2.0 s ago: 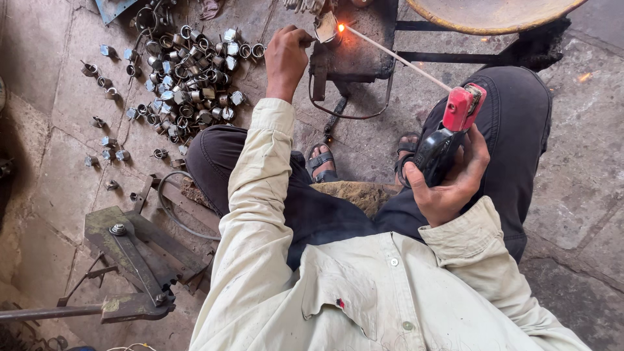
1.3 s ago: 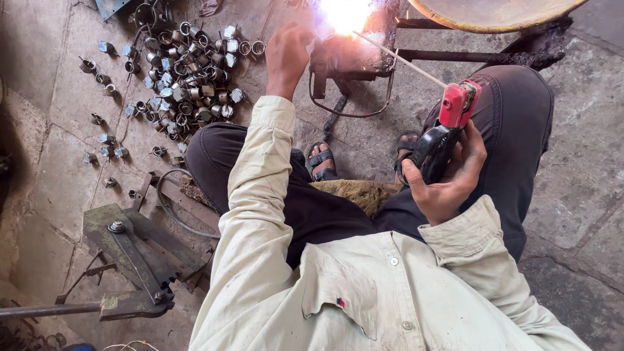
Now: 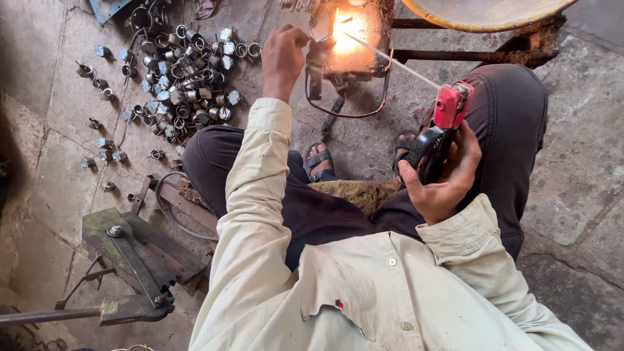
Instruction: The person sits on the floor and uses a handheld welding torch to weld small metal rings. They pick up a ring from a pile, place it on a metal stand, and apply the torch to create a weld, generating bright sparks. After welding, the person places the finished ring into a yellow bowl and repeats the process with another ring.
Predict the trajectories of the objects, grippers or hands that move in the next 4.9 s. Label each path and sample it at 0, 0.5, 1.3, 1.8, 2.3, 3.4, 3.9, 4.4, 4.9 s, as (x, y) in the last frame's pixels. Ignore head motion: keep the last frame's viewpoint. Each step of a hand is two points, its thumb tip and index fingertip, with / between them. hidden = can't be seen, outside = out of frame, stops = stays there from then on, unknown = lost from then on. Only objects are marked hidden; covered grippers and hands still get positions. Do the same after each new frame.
red and black electrode holder: (437, 131) (459, 131) (556, 144) (610, 126) (609, 119) (457, 145) (446, 140) (455, 131) (452, 134)
metal ring with hex cap and pins: (322, 27) (321, 28) (194, 66) (194, 66) hidden hidden hidden hidden hidden
metal ring with hex cap and pins: hidden hidden hidden outside outside (334, 43) (336, 36) (339, 29) (339, 30)
left hand: (297, 42)/(304, 40) (300, 40)/(303, 40) (248, 37)/(231, 13) (495, 4)/outside outside (316, 49)/(314, 43) (316, 46)/(320, 37) stops
right hand: (402, 163)/(461, 124) (413, 161)/(481, 126) (479, 159)/(579, 143) (569, 137)/(619, 124) (580, 128)/(617, 116) (414, 170)/(482, 136) (409, 168)/(469, 132) (417, 161)/(469, 125) (416, 162)/(468, 126)

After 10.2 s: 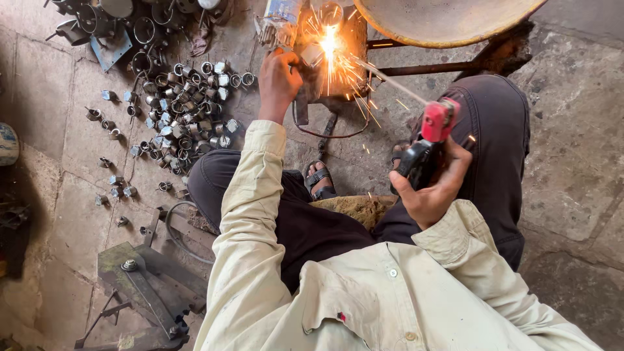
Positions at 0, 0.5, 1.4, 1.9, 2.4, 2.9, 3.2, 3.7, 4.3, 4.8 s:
red and black electrode holder: (429, 142) (436, 141) (575, 131) (580, 130) (595, 140) (603, 138) (615, 141) (605, 144) (570, 140) (560, 149)
yellow bowl: (449, 19) (449, 19) (449, 19) outside outside outside outside (475, 30) stops
metal ring with hex cap and pins: (312, 55) (321, 52) (271, 109) (246, 139) stops
metal ring with hex cap and pins: hidden hidden hidden hidden hidden hidden (386, 19) (385, 20) (384, 20) (311, 73)
left hand: (295, 63)/(296, 60) (300, 70)/(300, 59) (335, 76)/(340, 56) (423, 46)/(431, 40) (495, 48)/(503, 20) (428, 45)/(431, 48) (476, 68)/(482, 55) (411, 47)/(438, 27) (378, 39)/(391, 33) (298, 74)/(294, 73)
right hand: (394, 173)/(440, 137) (397, 166)/(450, 139) (555, 143)/(604, 123) (556, 141)/(600, 122) (571, 148)/(619, 130) (577, 149)/outside (589, 151)/outside (580, 155)/(619, 140) (544, 152)/(593, 129) (531, 158)/(578, 140)

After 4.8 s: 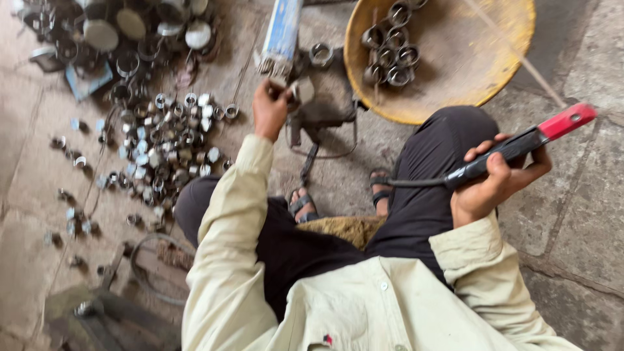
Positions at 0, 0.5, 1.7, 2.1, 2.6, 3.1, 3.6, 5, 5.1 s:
red and black electrode holder: (519, 146) (487, 136) (400, 156) (396, 157) (402, 155) (397, 155) (397, 154) (409, 149) (409, 150)
metal ring with hex cap and pins: (301, 92) (307, 87) (305, 81) (305, 83) (303, 83) (304, 82) hidden (303, 79) (303, 79)
left hand: (290, 93)/(286, 91) (290, 97)/(293, 90) (283, 93)/(287, 90) (279, 95)/(285, 90) stops
right hand: (497, 154)/(532, 140) (452, 150)/(501, 134) (373, 183)/(409, 154) (372, 181)/(406, 149) (376, 180)/(411, 149) (372, 180)/(408, 149) (372, 179)/(407, 148) (383, 169)/(416, 143) (383, 170)/(415, 144)

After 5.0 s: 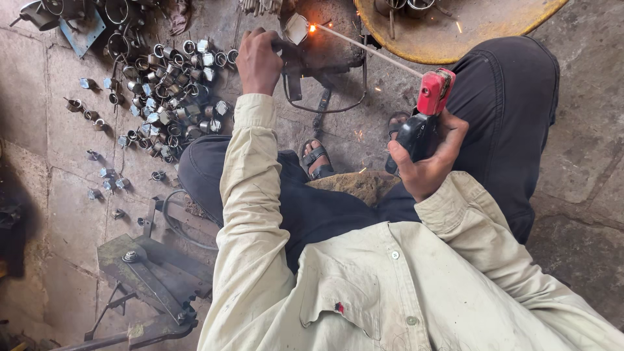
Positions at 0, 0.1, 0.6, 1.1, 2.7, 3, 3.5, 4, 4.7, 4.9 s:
red and black electrode holder: (424, 117) (424, 118) (422, 117) (421, 117) (449, 124) (478, 111) (525, 110) (522, 98) (461, 123) (446, 127)
metal ring with hex cap and pins: (296, 28) (297, 28) (299, 28) (299, 28) hidden (230, 124) stops
metal ring with hex cap and pins: hidden hidden hidden hidden hidden hidden (370, 18) (353, 52) (294, 59) (290, 54)
left hand: (268, 49)/(277, 40) (268, 48)/(276, 40) (270, 48)/(278, 39) (273, 47)/(279, 44) (194, 34)/(182, 34) (299, 27)/(309, 4) (369, 53)/(371, 50) (341, 42)/(350, 32) (284, 56)/(281, 53) (283, 57)/(281, 53)
right hand: (392, 143)/(433, 109) (392, 144)/(433, 109) (391, 144)/(431, 110) (389, 145)/(429, 113) (411, 144)/(465, 117) (425, 135)/(484, 111) (473, 127)/(538, 111) (470, 126)/(536, 98) (432, 148)/(479, 114) (417, 151)/(462, 118)

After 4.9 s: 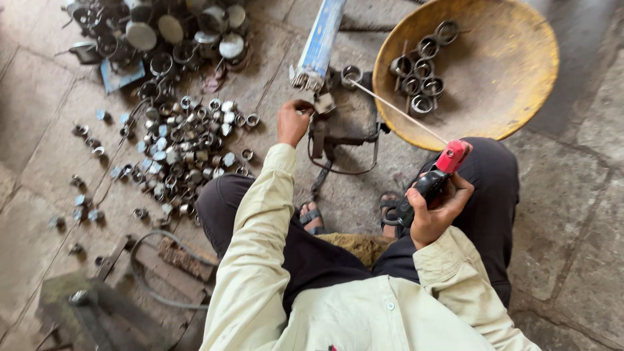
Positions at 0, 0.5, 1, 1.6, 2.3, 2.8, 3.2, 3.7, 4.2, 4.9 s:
red and black electrode holder: (437, 175) (432, 172) (435, 169) (418, 172) (409, 170) (405, 169) (406, 169) (425, 162) stops
left hand: (311, 109)/(310, 106) (319, 108)/(320, 102) (299, 98)/(303, 91) (305, 106)/(310, 98) (305, 104)/(312, 98) (313, 100)/(317, 100) (314, 104)/(313, 100) (314, 102)/(315, 102) (307, 104)/(312, 100) (313, 102)/(312, 105)
right hand: (413, 190)/(448, 171) (408, 188)/(444, 169) (410, 185)/(445, 169) (390, 191)/(428, 167) (383, 192)/(421, 168) (380, 192)/(419, 168) (381, 191)/(419, 167) (399, 180)/(431, 165) (403, 180)/(435, 165) (399, 178)/(430, 165)

